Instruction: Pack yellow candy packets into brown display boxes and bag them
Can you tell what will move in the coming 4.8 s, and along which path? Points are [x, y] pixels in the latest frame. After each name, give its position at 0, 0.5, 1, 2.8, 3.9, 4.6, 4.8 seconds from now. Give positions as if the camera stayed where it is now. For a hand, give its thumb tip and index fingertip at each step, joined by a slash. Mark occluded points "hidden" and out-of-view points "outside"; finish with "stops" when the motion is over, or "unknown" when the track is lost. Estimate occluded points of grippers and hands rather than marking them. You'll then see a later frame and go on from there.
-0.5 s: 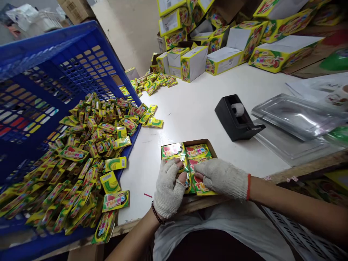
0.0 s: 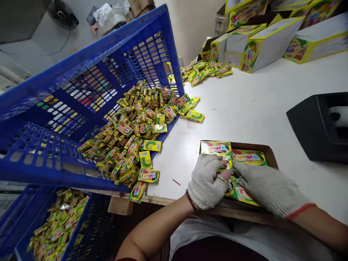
yellow candy packet: [148, 175] [152, 176] [170, 178] [177, 153] [245, 151] [247, 154] [247, 154]
left hand: [230, 172]/[230, 166] [148, 177]/[153, 172] [168, 182]/[166, 175] [190, 149]/[177, 135] [226, 157]/[224, 144] [218, 153]/[216, 142] [196, 149]/[194, 139]
right hand: [241, 178]/[233, 174] [248, 184]/[233, 176] [261, 167]/[243, 158] [241, 167]/[235, 159] [251, 146]/[241, 146] [254, 159]/[244, 155] [253, 164]/[243, 155]

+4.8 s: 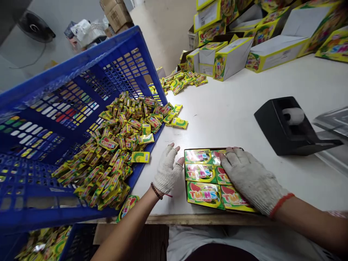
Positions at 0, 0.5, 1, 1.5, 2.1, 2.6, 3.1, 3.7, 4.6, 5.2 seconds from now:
yellow candy packet: [141, 157] [145, 155] [211, 175] [224, 187] [238, 200] stops
yellow candy packet: [146, 138] [146, 138] [146, 138] [148, 138] [169, 136] [214, 166] [209, 165] [232, 174] [229, 176] [229, 176]
left hand: [180, 157]/[178, 147] [144, 159]/[146, 153] [222, 190]/[215, 175] [153, 144]/[152, 137] [170, 138]/[169, 134] [220, 171]/[211, 160] [211, 166]/[206, 157] [186, 153]/[187, 148] [151, 140]/[145, 139] [156, 144]/[154, 142]
right hand: [232, 166]/[224, 157] [231, 166]/[223, 162] [225, 167]/[213, 148] unknown

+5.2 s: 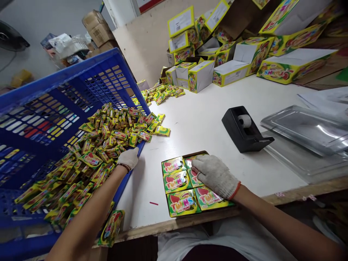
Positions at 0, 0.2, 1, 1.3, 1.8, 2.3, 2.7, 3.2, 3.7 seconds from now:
yellow candy packet: hidden [152, 139] [193, 159] [195, 161] [195, 161] [205, 159] [203, 161] hidden hidden
left hand: [141, 154]/[139, 152] [148, 142]/[144, 139] [186, 175]/[178, 160] [195, 171]/[187, 153] [197, 174]/[190, 161] [200, 158]/[202, 158] [198, 155]/[198, 161] [208, 169]/[209, 157] [190, 178]/[186, 163]
right hand: [196, 168]/[196, 170] [198, 160]/[197, 164] [197, 151]/[193, 155] [194, 155]/[188, 154] [201, 156]/[192, 151] [207, 151]/[200, 149] [206, 156]/[196, 150] [215, 154]/[204, 147] [196, 168]/[193, 151]

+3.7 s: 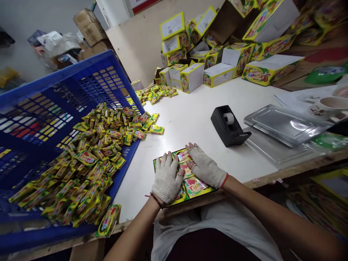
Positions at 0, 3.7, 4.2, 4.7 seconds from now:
clear plastic lid: hidden [286, 97] [174, 161] [193, 131]
clear plastic lid: hidden [288, 99] [175, 161] [195, 131]
left hand: [181, 170]/[178, 157] [182, 192]/[182, 169] [150, 138]/[147, 136] [188, 161]/[182, 141]
right hand: [187, 161]/[184, 146] [306, 102]/[296, 101] [194, 134]/[198, 133] [178, 154]/[178, 153]

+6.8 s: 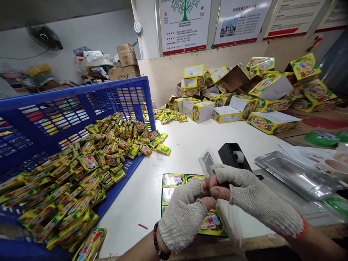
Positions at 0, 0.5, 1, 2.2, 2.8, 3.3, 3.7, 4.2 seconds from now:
clear plastic lid: [220, 199] [220, 200] [219, 200] [194, 214] [191, 206] [192, 204] [193, 206] [192, 203]
clear plastic lid: [221, 199] [220, 198] [219, 198] [277, 179] [279, 185] stops
left hand: [223, 200]/[224, 179] [230, 201]/[223, 183] [227, 199]/[225, 186] [161, 207]/[168, 214] [168, 172]/[167, 167] [166, 174]/[168, 178] [194, 184]/[197, 183] [221, 210]/[215, 186]
right hand: [207, 188]/[213, 195] [208, 190]/[211, 195] [208, 191]/[207, 197] [275, 178]/[271, 181] [195, 174]/[195, 176] [198, 173]/[201, 178] [205, 176]/[208, 181] [228, 237]/[231, 235]

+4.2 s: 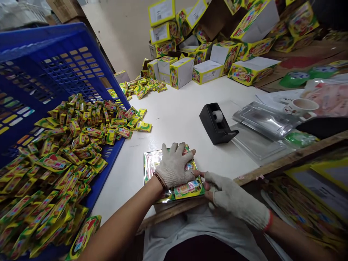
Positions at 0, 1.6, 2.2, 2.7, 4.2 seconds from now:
brown display box of candy: [173, 175] [171, 175] [173, 175] [172, 175] [173, 144]
clear plastic lid: [173, 174] [172, 174] [173, 175] [172, 174] [173, 141]
left hand: [200, 172]/[194, 152] [205, 180]/[194, 152] [195, 165]/[194, 152] [198, 173]/[200, 157] [172, 167]/[179, 168]
right hand: [205, 194]/[208, 191] [224, 151]/[231, 158] [196, 166]/[206, 164] [192, 175]/[192, 171] [224, 142]/[228, 149]

